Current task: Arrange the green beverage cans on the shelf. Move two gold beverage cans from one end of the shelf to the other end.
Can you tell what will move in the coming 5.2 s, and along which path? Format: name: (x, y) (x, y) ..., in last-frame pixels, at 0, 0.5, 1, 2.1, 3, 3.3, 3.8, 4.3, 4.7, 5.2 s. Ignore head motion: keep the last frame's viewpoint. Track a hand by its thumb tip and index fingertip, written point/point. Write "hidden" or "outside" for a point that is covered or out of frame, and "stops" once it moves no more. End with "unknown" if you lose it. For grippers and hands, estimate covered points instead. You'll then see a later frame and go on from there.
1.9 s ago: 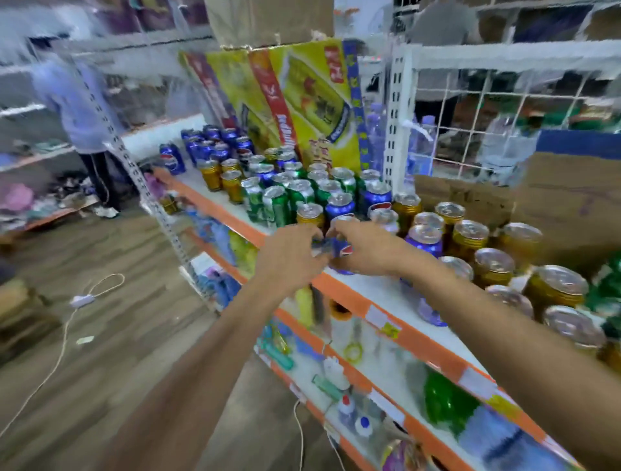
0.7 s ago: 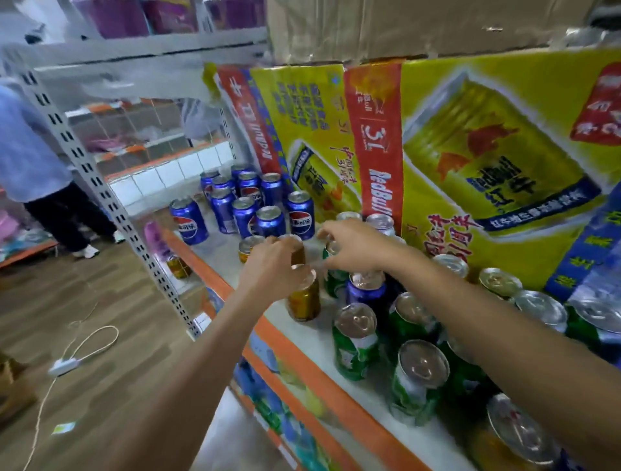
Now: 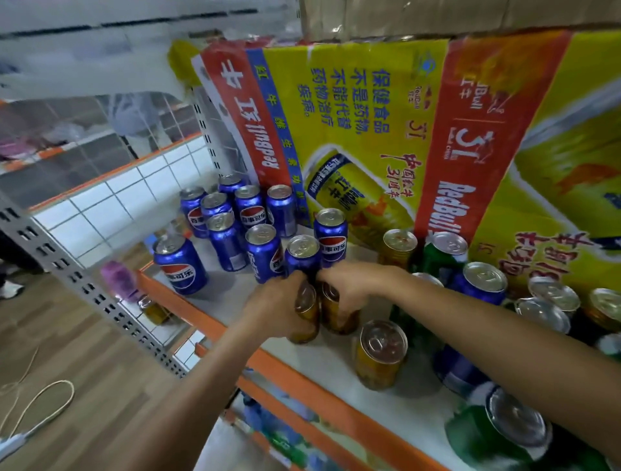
gold Red Bull can: (305, 313) (347, 266) (602, 281) hidden hidden hidden hidden hidden hidden hidden
gold Red Bull can: (338, 309) (387, 263) outside hidden hidden hidden hidden hidden hidden hidden
left hand: (313, 325)/(305, 289) (368, 286)/(347, 222) outside unknown
right hand: (334, 323)/(319, 289) (383, 277)/(371, 231) outside unknown

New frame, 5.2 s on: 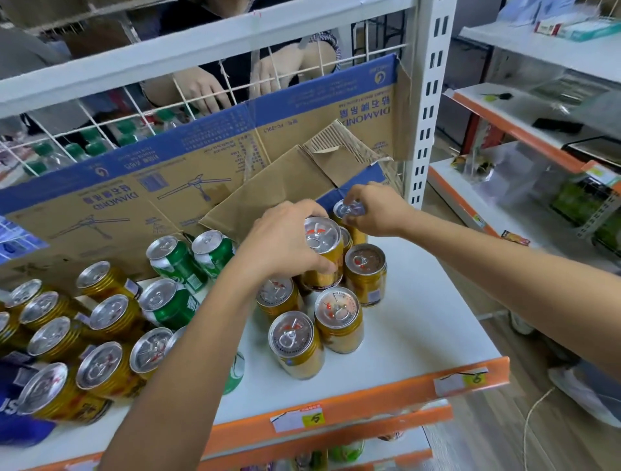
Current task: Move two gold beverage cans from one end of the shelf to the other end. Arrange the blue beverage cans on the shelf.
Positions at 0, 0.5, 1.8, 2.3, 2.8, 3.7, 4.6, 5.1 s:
gold Red Bull can: (321, 251) (327, 272) (271, 351) hidden hidden hidden hidden hidden
gold Red Bull can: (349, 218) (348, 220) (278, 303) hidden hidden hidden hidden hidden
left hand: (340, 267)/(328, 215) (341, 288)/(324, 241) (86, 405)/(81, 366) outside outside outside outside outside
right hand: (342, 214)/(346, 198) (331, 220)/(327, 202) (90, 382)/(94, 352) outside outside outside outside outside

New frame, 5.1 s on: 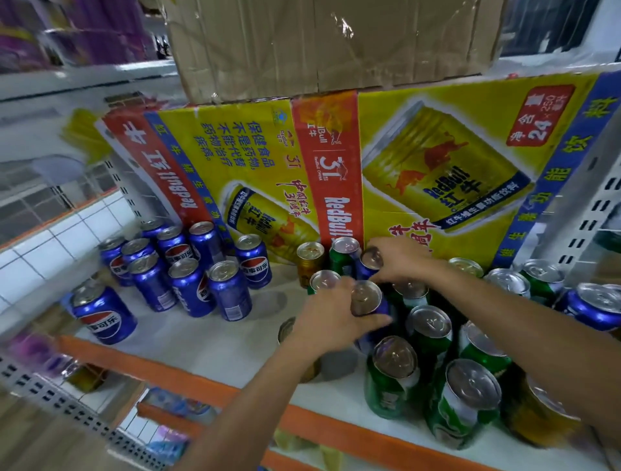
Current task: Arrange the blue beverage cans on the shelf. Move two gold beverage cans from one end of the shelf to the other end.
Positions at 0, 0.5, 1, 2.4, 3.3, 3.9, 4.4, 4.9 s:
blue Pepsi can: (369, 311) (236, 269) (148, 305) (153, 302) (153, 302) (153, 302) hidden hidden
blue Pepsi can: (370, 264) (270, 211) (201, 234) (213, 255) (213, 255) (213, 255) hidden hidden
gold Red Bull can: (310, 262) (310, 262) (310, 262) (310, 262) (303, 277) (277, 257) (523, 382) hidden
gold Red Bull can: (294, 342) (294, 342) (294, 342) (294, 342) (292, 353) (290, 305) outside hidden
left hand: (391, 316)/(360, 288) (245, 251)/(222, 253) (154, 305)/(152, 288) (303, 267)/(304, 240) (304, 290)/(308, 259) (292, 277)/(276, 228) outside/(542, 341) unknown
right hand: (363, 282)/(366, 248) (261, 216)/(266, 178) (191, 244)/(196, 213) (323, 246)/(326, 235) (300, 368)/(278, 322) (282, 331)/(295, 272) outside unknown

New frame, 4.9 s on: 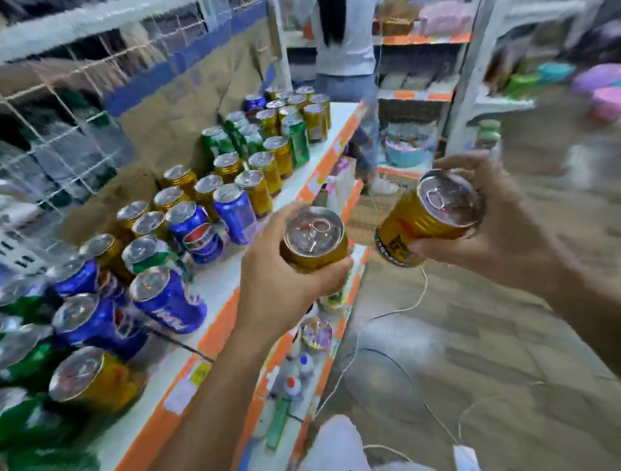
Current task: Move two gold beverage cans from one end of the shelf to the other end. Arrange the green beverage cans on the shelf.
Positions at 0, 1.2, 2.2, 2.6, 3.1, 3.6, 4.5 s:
gold Red Bull can: (314, 243) (343, 81) (299, 70) (299, 92) stops
gold Red Bull can: (427, 218) (367, 68) (331, 97) stops
left hand: (356, 265)/(320, 205) (360, 87)/(341, 70) (306, 70)/(287, 59) (305, 92)/(286, 86) (305, 79)/(288, 74) (289, 124)/(266, 122) (268, 136)/(245, 124)
right hand: (423, 249)/(426, 162) (366, 80)/(357, 54) (339, 102)/(316, 89) (339, 89)/(315, 84) (320, 77)/(306, 74) (309, 121)/(278, 105) (301, 142)/(273, 123)

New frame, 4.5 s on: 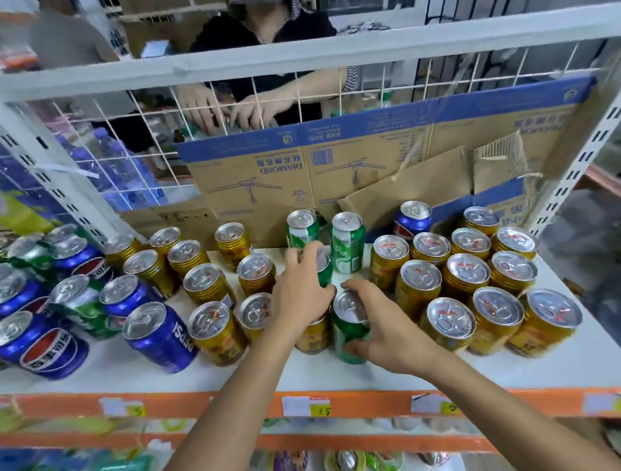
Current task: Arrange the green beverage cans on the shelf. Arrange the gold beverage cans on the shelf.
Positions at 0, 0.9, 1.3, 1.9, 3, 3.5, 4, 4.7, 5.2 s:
green Sprite can: (321, 264) (258, 253) (49, 310) outside outside outside outside stops
green Sprite can: (350, 323) (329, 255) (137, 297) outside outside outside outside outside hidden
gold Red Bull can: hidden hidden hidden outside outside outside outside (7, 253) outside
gold Red Bull can: hidden hidden hidden hidden outside outside outside (11, 246) outside
left hand: (333, 281)/(321, 244) (286, 261)/(234, 217) (85, 313)/(15, 278) outside outside outside outside (5, 256)/(20, 242) outside
right hand: (342, 341)/(342, 277) (319, 290)/(311, 216) (132, 338)/(99, 258) outside outside outside outside (25, 249)/(31, 230) outside

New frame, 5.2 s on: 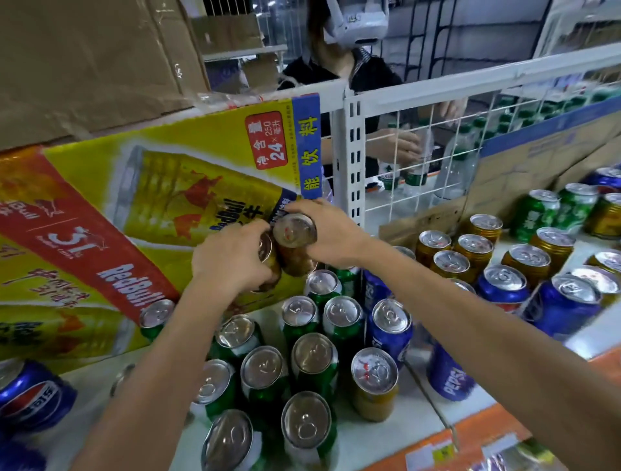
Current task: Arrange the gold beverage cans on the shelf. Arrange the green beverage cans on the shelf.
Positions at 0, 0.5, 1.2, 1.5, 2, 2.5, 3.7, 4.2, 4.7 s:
gold Red Bull can: (266, 258) (450, 189) (600, 195) (615, 219) (614, 226) (614, 226) hidden hidden hidden
gold Red Bull can: (295, 243) (503, 177) outside outside outside outside hidden hidden hidden
green Sprite can: (535, 214) (535, 214) (535, 214) (535, 214) (535, 214) (541, 218) (261, 268) (176, 299) (240, 281)
green Sprite can: (573, 206) (573, 206) (573, 206) (573, 206) (568, 208) (563, 210) (321, 230) (260, 285) (278, 288)
left hand: (275, 274)/(268, 227) (465, 209)/(454, 161) (607, 208)/(606, 173) (620, 228)/outside outside (552, 219)/(545, 193) (288, 287)/(264, 213) (190, 315)/(159, 249) (232, 296)/(236, 251)
right hand: (304, 248)/(287, 209) (481, 190)/(482, 148) outside outside outside (572, 213)/(564, 184) (334, 248)/(297, 201) (263, 292)/(237, 263) (275, 286)/(281, 274)

